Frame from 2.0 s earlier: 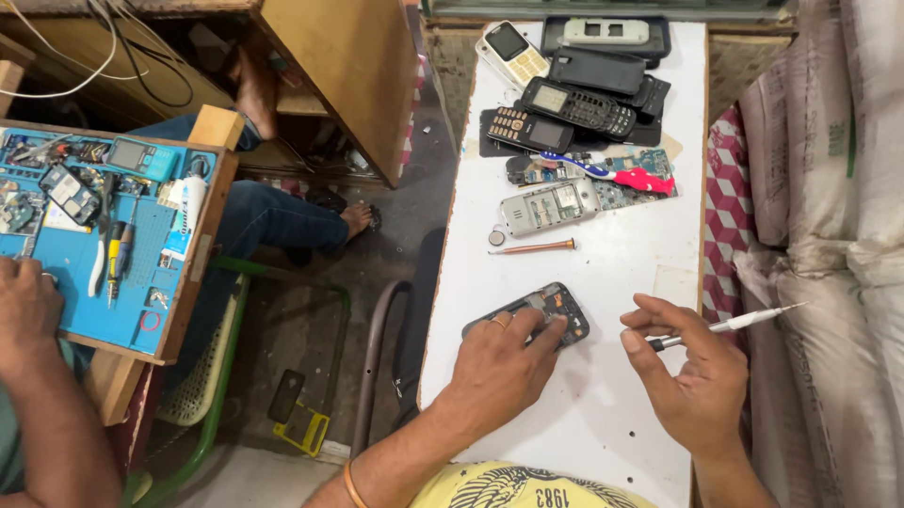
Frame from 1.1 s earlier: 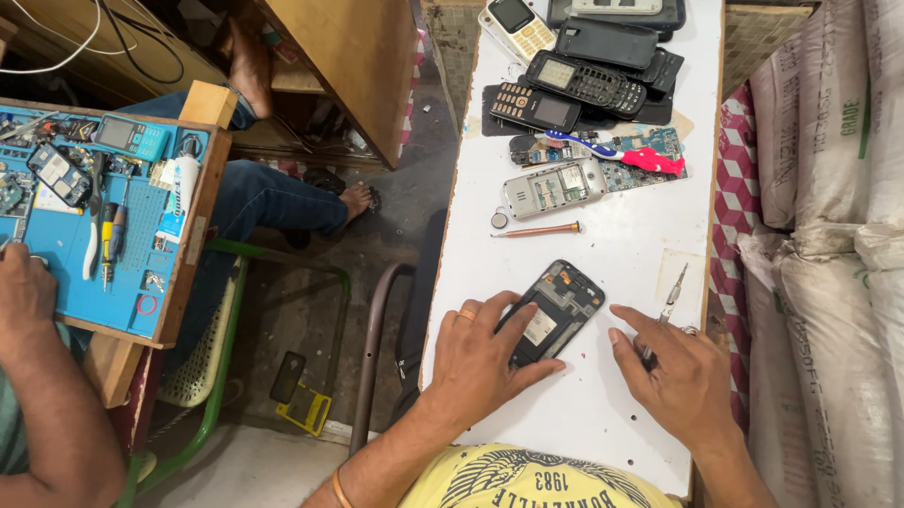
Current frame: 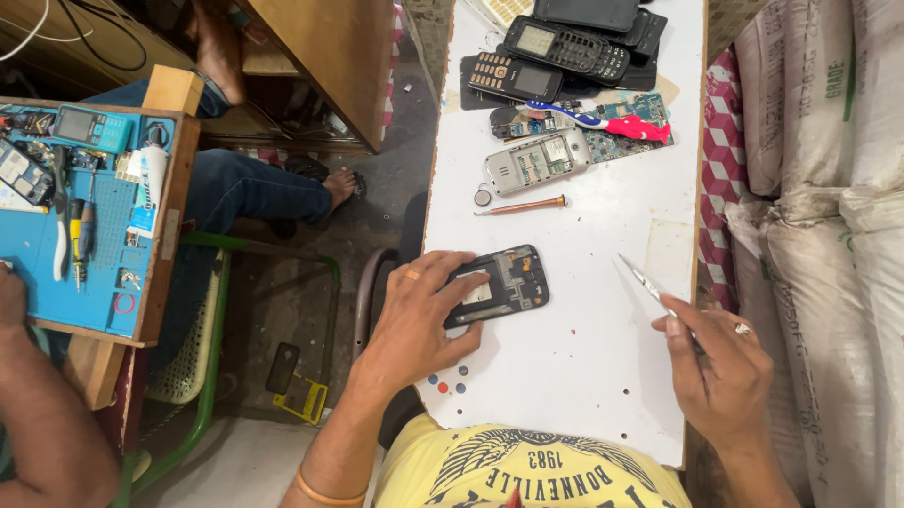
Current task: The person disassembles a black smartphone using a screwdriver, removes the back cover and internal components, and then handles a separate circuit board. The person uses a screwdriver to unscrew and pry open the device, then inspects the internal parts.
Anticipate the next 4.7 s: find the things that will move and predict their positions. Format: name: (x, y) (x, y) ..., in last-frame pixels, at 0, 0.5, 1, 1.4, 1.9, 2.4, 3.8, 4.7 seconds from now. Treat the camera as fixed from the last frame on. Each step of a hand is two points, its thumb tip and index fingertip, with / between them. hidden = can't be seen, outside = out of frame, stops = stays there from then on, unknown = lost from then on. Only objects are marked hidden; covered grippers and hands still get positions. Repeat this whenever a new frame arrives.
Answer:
black smartphone: (493, 285) (523, 242) (519, 239) (518, 239) (516, 238) (517, 235) (552, 216) (552, 216)
silver screwdriver with black end: (658, 296) (644, 312) (637, 296) (619, 255) (615, 225) (678, 271) (619, 308) (626, 306)
left hand: (474, 327)/(481, 279) (502, 281)/(508, 245) (490, 248)/(479, 219) (487, 250)/(476, 220) (495, 257)/(474, 222) (512, 293)/(486, 222) (547, 305)/(547, 263) (547, 289)/(540, 277)
right hand: (672, 320)/(668, 296) (658, 333)/(652, 309) (641, 315)/(645, 292) (628, 270)/(627, 251) (628, 236)/(626, 223) (704, 282)/(701, 272) (637, 327)/(638, 311) (647, 325)/(649, 309)

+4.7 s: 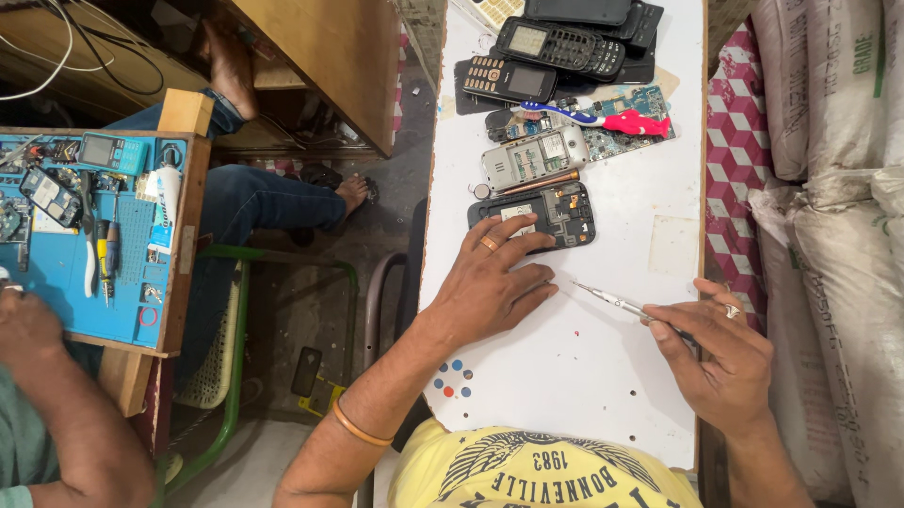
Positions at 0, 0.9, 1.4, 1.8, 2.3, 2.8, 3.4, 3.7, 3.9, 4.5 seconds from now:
silver screwdriver with black end: (631, 308) (623, 320) (625, 321) (621, 312) (619, 310) (625, 313) (791, 205) (717, 128) (682, 91) hidden
pink and blue toothbrush: (599, 121) (599, 121) (599, 121) (599, 121) (599, 121) (599, 121) (622, 129) (570, 46) (548, 110) (534, 219)
blue-green circuit board: (626, 127) (626, 127) (626, 127) (626, 127) (626, 127) (626, 127) (626, 127) (626, 127) (647, 152) (681, 165)
left hand: (550, 293)/(543, 281) (555, 306)/(550, 297) (551, 296)/(542, 287) (550, 174)/(555, 155) (645, 175)/(625, 96) (643, 173)/(621, 115) (634, 159)/(632, 111) (596, 79)/(576, 21) (571, 142)/(552, 82) (563, 238)/(551, 184)
right hand: (653, 326)/(655, 310) (639, 333)/(639, 321) (646, 329)/(644, 316) (643, 324)/(639, 308) (640, 323)/(638, 309) (644, 326)/(639, 311) (779, 257)/(778, 241) (664, 199)/(691, 147) (631, 200)/(663, 121) (669, 202)/(714, 136)

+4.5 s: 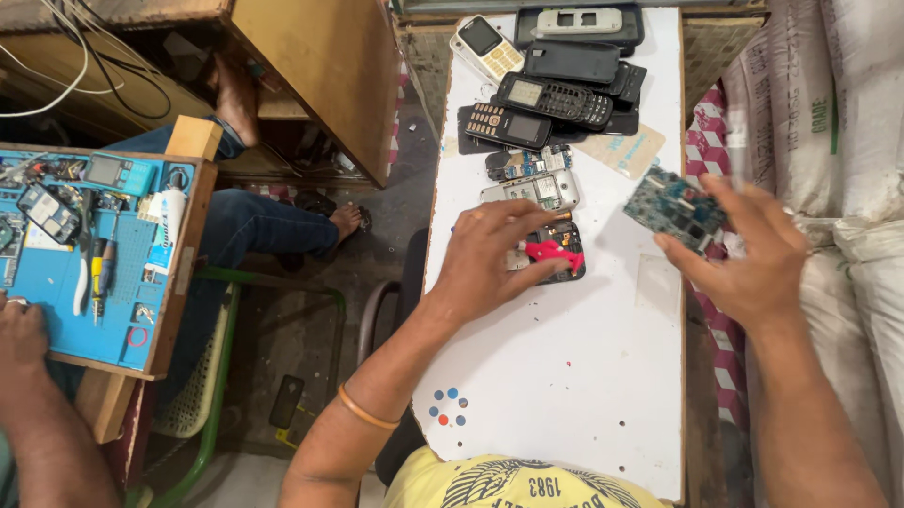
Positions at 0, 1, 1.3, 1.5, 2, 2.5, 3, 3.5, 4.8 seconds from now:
silver screwdriver with black end: hidden (638, 427) (626, 409) (639, 429) (606, 354) (576, 348) (564, 349) (574, 345) (571, 356)
blue-green circuit board: (677, 209) (469, 292) (463, 292) (468, 293) (470, 299) (475, 303) (474, 304) (482, 310) (492, 327)
left hand: (560, 269)/(551, 217) (470, 300)/(480, 277) (481, 309)/(474, 266) (487, 310)/(477, 268) (488, 315)/(473, 277) (494, 319)/(481, 272) (510, 340)/(485, 270) (516, 350)/(496, 281) (525, 354)/(523, 302)
right hand: (658, 239)/(700, 180) (609, 425)/(621, 401) (591, 415)/(611, 402) (614, 435)/(625, 421) (621, 356)/(610, 336) (572, 358)/(579, 341) (555, 366)/(552, 340) (568, 360)/(567, 336) (579, 366)/(568, 348)

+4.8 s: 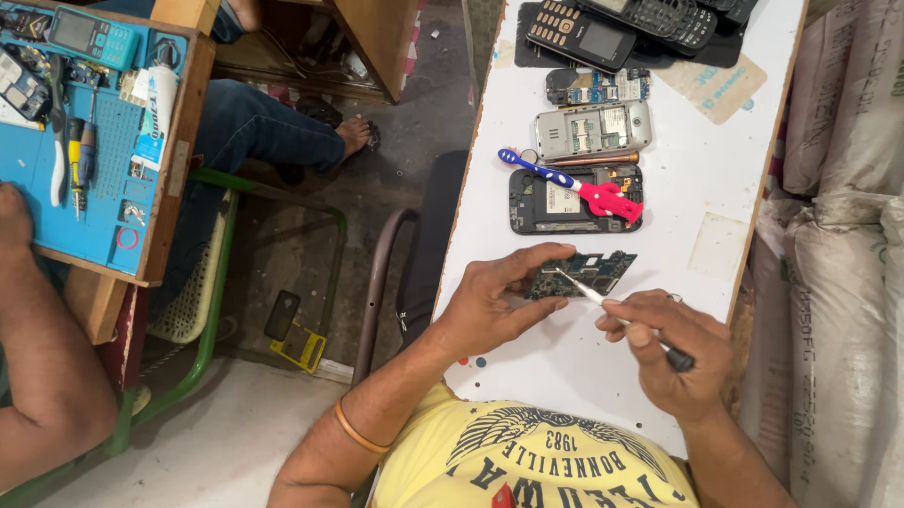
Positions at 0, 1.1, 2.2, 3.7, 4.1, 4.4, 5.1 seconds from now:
silver screwdriver with black end: (619, 312) (614, 309) (638, 302) (646, 277) (649, 282) (659, 281) (660, 285)
blue-green circuit board: (579, 275) (561, 255) (554, 237) (566, 261) (567, 266) stops
left hand: (562, 304)/(571, 248) (552, 296)/(538, 217) (546, 274)/(528, 194) (528, 260)/(536, 209) (531, 264)/(539, 212) (558, 328)/(547, 209) (565, 341)/(551, 211)
right hand: (630, 323)/(613, 302) (604, 313)/(609, 295) (625, 302)/(623, 277) (582, 319)/(618, 270) (587, 316)/(619, 271) (593, 317)/(630, 269) (592, 320)/(629, 277)

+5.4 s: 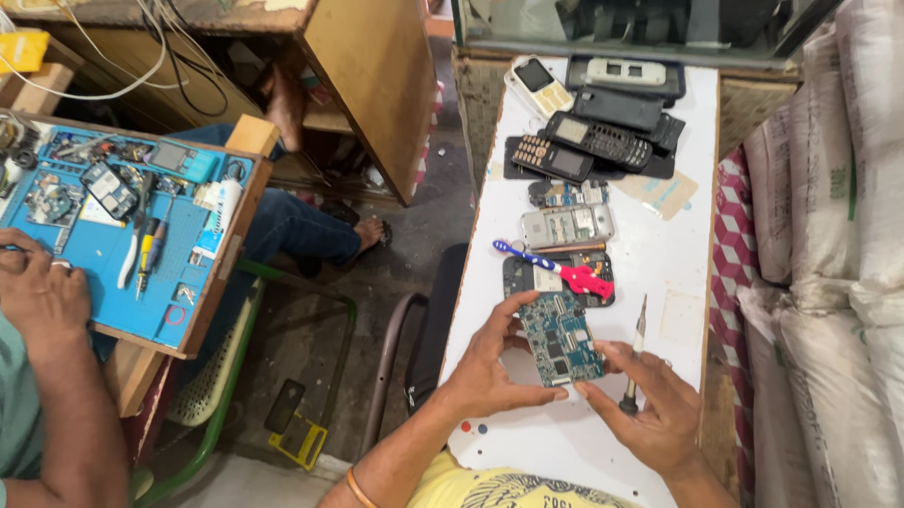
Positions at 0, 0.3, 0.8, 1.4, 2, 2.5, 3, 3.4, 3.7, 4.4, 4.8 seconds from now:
silver screwdriver with black end: (636, 353) (642, 343) (644, 345) (643, 345) (625, 343) (643, 340) (632, 337) (619, 356) (615, 364) (628, 359) (622, 373)
blue-green circuit board: (561, 339) (557, 337) (555, 337) (555, 338) (569, 356) (590, 380) (583, 361) (572, 349) stops
left hand: (561, 398)/(535, 292) (558, 396)/(533, 294) (558, 395)/(532, 293) (564, 398)/(529, 293) (576, 407)/(539, 322) (554, 371)/(547, 344) (543, 352)/(543, 329) (531, 354)/(531, 339) (528, 355)/(528, 343) (530, 350)/(527, 332) (529, 349)/(528, 334)
right hand: (582, 385)/(607, 343) (587, 384)/(617, 335) (593, 385)/(618, 339) (594, 386)/(617, 341) (613, 365)/(611, 356) (624, 357)/(623, 350) (606, 369)/(612, 343) (597, 384)/(601, 377) (596, 385)/(599, 387) (600, 387)/(611, 386) (596, 390)/(608, 389)

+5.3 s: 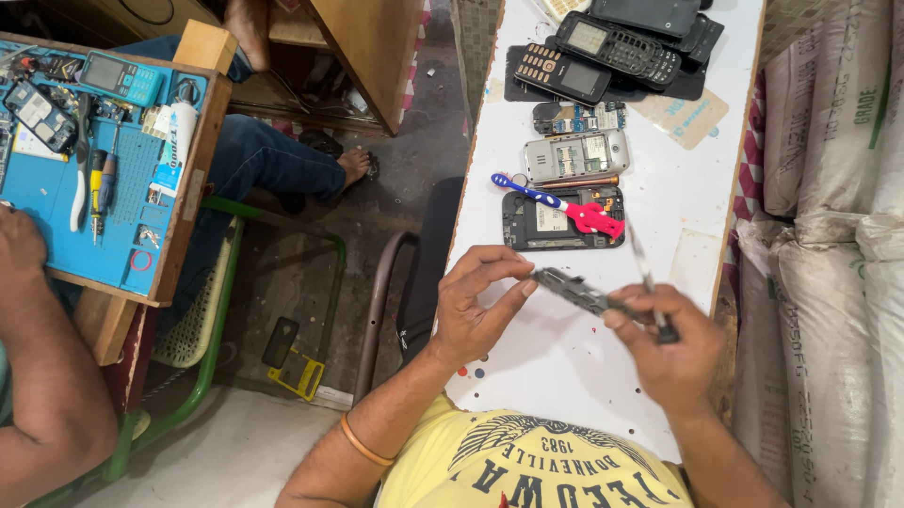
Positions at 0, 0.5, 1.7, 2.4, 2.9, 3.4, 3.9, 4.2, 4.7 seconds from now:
silver screwdriver with black end: (647, 279) (649, 265) (635, 266) (621, 281) (627, 277) (627, 278) (627, 280) (623, 283) (624, 276)
left hand: (531, 287)/(528, 265) (542, 299)/(541, 270) (558, 336)/(545, 267) (573, 346)/(535, 270) (573, 347)/(542, 262) (576, 347)/(546, 264) (576, 348)/(549, 259) (577, 352)/(553, 262) (579, 356)/(557, 265)
right hand: (608, 315)/(626, 304) (629, 300)/(637, 282) (641, 298)/(630, 290) (626, 309)/(618, 303) (624, 311)/(617, 302) (623, 313)/(616, 304) (623, 314)/(614, 305) (618, 315)/(611, 308) (600, 325)/(608, 294)

